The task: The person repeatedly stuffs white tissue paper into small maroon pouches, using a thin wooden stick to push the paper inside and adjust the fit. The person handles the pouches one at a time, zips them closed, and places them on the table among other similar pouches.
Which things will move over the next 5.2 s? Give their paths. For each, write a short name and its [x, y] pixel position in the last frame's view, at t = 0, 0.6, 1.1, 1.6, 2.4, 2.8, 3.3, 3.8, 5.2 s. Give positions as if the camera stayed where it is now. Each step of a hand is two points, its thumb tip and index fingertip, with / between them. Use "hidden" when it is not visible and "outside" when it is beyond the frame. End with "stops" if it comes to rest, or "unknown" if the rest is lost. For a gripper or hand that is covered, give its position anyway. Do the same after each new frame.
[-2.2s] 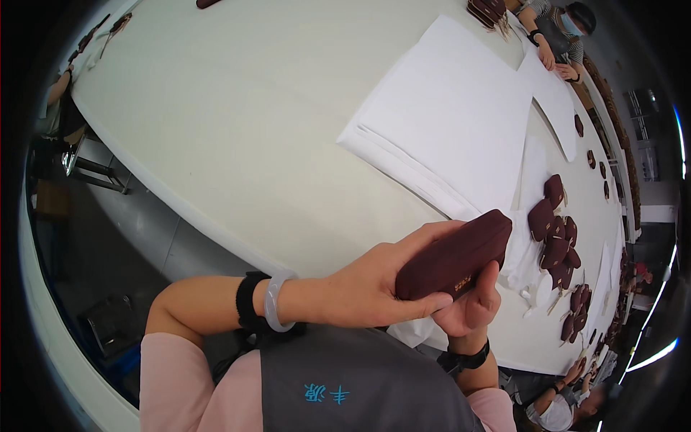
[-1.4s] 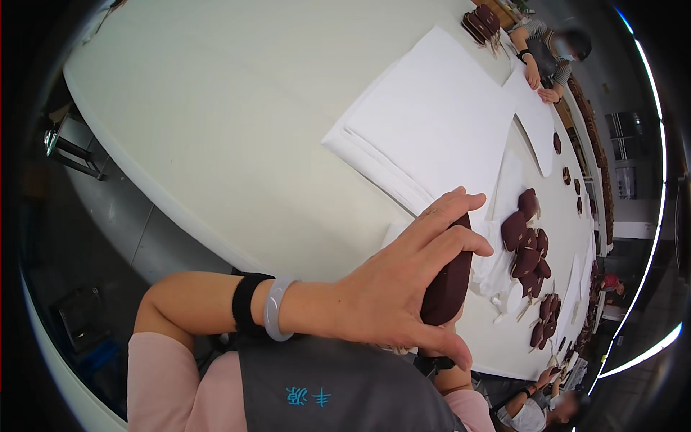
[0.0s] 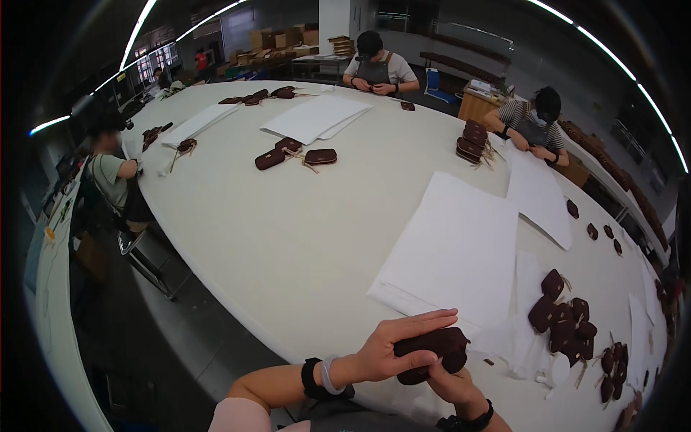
maroon zip pouch: [432, 352] [412, 359] [407, 371] [402, 374] [408, 369] [409, 366] [418, 348] [398, 359] [413, 358]
white tissue paper sheet: hidden [480, 324] [458, 332] [455, 344] [462, 328] [476, 340] [455, 392] [433, 327] [400, 321]
left hand: [433, 358]/[451, 320] [407, 336]/[438, 334] [398, 341]/[425, 353] [391, 342]/[419, 355] [399, 339]/[432, 348] [420, 378]/[430, 327] [396, 376]/[408, 348] [391, 365]/[401, 349] [390, 352]/[391, 335]
right hand: [431, 358]/[415, 344] [416, 363]/[407, 356] [415, 366]/[405, 363] [411, 375]/[398, 374] [415, 379]/[403, 368] [406, 387]/[397, 381] [411, 382]/[407, 370] [396, 370]/[393, 367] [425, 349]/[423, 343]

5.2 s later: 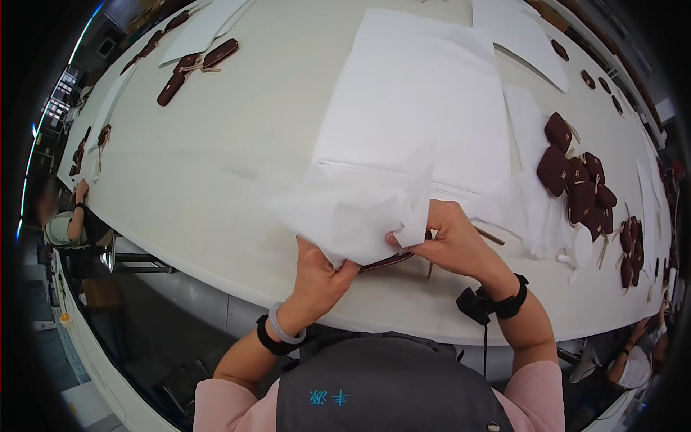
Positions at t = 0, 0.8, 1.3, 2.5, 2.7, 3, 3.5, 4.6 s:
maroon zip pouch: [389, 259] [380, 267] [396, 253] [398, 270] [395, 270] [391, 272] [398, 258] [402, 254]
white tissue paper sheet: [356, 211] [330, 216] [342, 262] [350, 255] [343, 261] [346, 242] [350, 259] [372, 235]
left hand: [357, 256]/[352, 232] [332, 268]/[353, 254] [356, 295]/[375, 271] [354, 287]/[358, 254] [350, 282]/[358, 255] [342, 275]/[354, 252] [334, 268]/[340, 251] [359, 265]/[368, 247]
right hand: [399, 246]/[396, 236] [431, 240]/[405, 240] [426, 245]/[414, 238] [426, 268]/[398, 252] [427, 260]/[397, 251] [435, 260]/[404, 255] [420, 261]/[417, 252] [409, 242]/[399, 236]

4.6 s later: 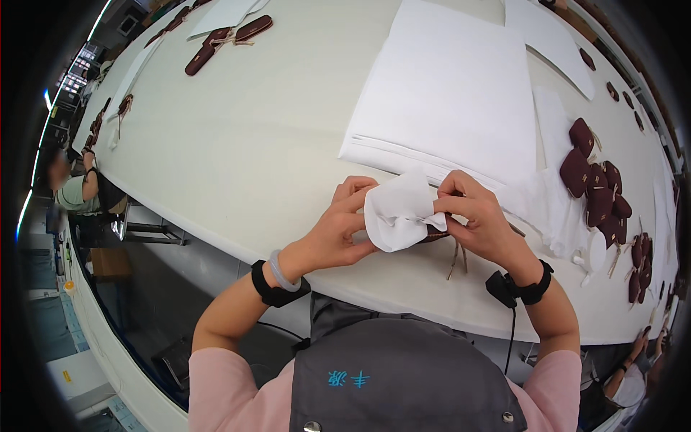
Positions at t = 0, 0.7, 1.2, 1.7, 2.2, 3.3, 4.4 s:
maroon zip pouch: [430, 233] [413, 234] [413, 246] [413, 247] [408, 249] [407, 220] [401, 217]
white tissue paper sheet: [402, 212] [404, 203] [408, 236] [413, 244] [403, 246] [400, 208] hidden
left hand: [386, 242]/[397, 223] [389, 246]/[393, 223] [376, 268]/[386, 247] [386, 275]/[378, 256] [369, 271]/[371, 251] [373, 239]/[391, 203] [375, 232]/[374, 218]
right hand: [437, 223]/[429, 215] [452, 229]/[441, 228] [458, 245]/[445, 242] [454, 244]/[444, 238] [461, 272]/[436, 253] [437, 244]/[427, 227] [436, 230]/[432, 214]

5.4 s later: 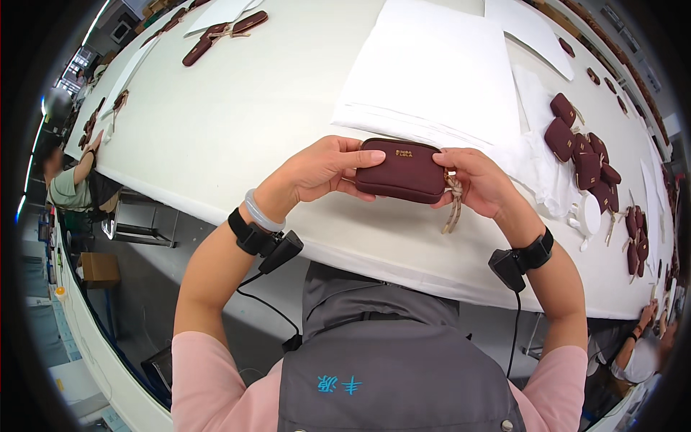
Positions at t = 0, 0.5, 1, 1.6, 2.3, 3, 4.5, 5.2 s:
maroon zip pouch: [402, 171] [398, 163] [398, 133] [399, 137] [359, 136] [372, 152] [369, 171] [365, 181]
thin wooden stick: [499, 180] [499, 180] [499, 180] [499, 180] [461, 159] [460, 185] [423, 223] [428, 208]
left hand: [382, 149]/[385, 159] [376, 135]/[386, 145] [409, 159]/[356, 116] [404, 160]/[387, 130] [356, 122]/[374, 118] [380, 144]/[385, 134] [365, 148]/[382, 155] [368, 157]/[376, 165]
right hand: [439, 153]/[427, 165] [440, 148]/[425, 161] [434, 139]/[421, 152] [420, 152]/[422, 164] [491, 180]/[494, 171] [505, 188]/[504, 187] [444, 226]/[449, 238] [471, 207]/[480, 202]

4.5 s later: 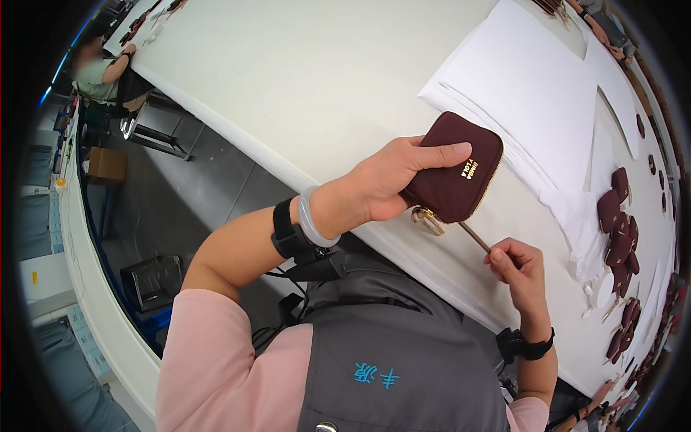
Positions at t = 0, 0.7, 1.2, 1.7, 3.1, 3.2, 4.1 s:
maroon zip pouch: [453, 167] [446, 175] [451, 184] [448, 178] [457, 189] [458, 189] [462, 152]
thin wooden stick: [476, 238] [498, 232] [494, 239] [484, 238] [502, 236] [502, 237] [526, 209]
left hand: [466, 145]/[468, 155] [464, 155]/[459, 163] [468, 172]/[458, 171] [467, 179]/[455, 167] [474, 180]/[452, 142] [473, 181]/[453, 142] [441, 120]/[454, 125]
right hand: [494, 249]/[491, 261] [533, 248]/[544, 248] [523, 255]/[539, 251] [511, 252]/[524, 252] [518, 243]/[525, 251] [516, 244]/[523, 252] [552, 208]/[559, 177]

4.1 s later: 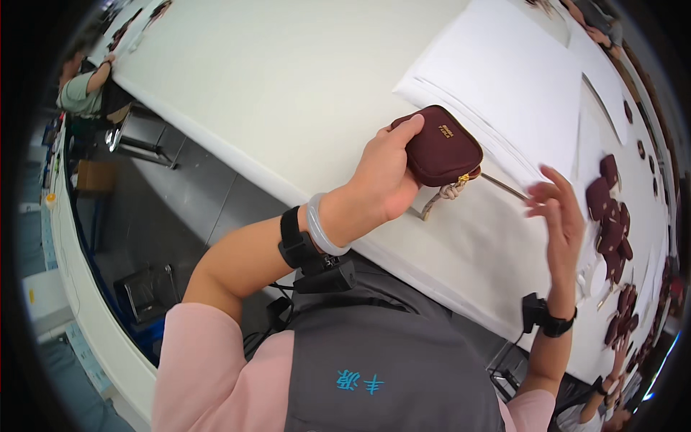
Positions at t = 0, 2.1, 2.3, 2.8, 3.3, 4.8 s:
maroon zip pouch: [439, 146] [450, 196] [453, 195] [455, 209] stops
white tissue paper sheet: hidden [452, 202] [457, 200] [459, 215] stops
left hand: [415, 115]/[430, 119] [418, 185]/[431, 179] [419, 184]/[427, 179] [417, 198]/[427, 193] [423, 204]/[434, 199] [418, 203]/[437, 199]
right hand: [538, 199]/[544, 167] [592, 200]/[594, 191] [566, 175]/[569, 162] [528, 132]/[528, 117] [530, 150]/[527, 129] [529, 150]/[527, 137]

